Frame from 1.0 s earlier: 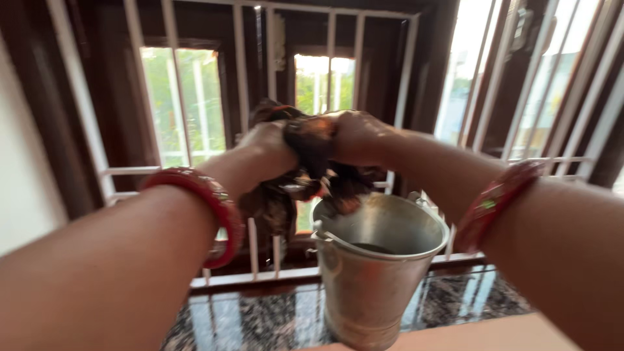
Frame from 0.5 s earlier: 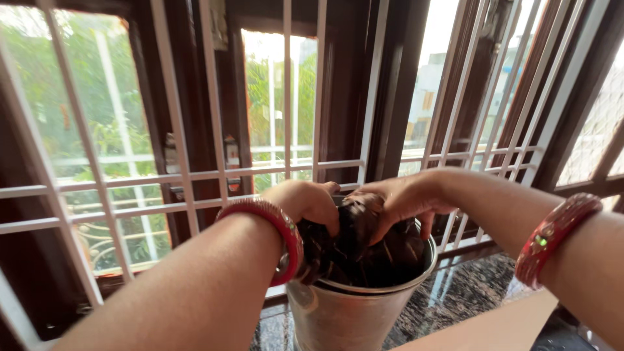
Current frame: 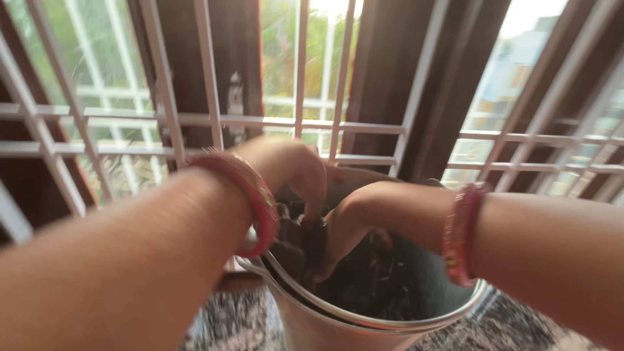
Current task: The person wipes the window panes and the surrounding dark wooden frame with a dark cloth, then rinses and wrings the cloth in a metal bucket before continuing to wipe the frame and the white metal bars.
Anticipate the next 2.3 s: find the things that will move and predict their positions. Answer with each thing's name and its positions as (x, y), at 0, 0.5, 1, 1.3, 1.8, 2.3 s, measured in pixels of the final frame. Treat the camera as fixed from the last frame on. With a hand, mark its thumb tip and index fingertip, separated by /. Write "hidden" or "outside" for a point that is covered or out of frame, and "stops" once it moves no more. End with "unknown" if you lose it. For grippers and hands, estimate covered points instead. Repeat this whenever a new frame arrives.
dark patterned cloth: (336, 268) (356, 306) (335, 204) (344, 177) (367, 284) (350, 285)
left hand: (306, 221)/(341, 181) (321, 208)/(343, 184) (340, 130)/(335, 137) (354, 148)/(354, 144) (324, 171)/(328, 180) (306, 152)/(301, 160)
right hand: (320, 285)/(308, 259) (324, 319)/(317, 308) (340, 173)/(320, 168) (348, 127)/(327, 107) (311, 317)/(301, 303) (300, 290)/(288, 275)

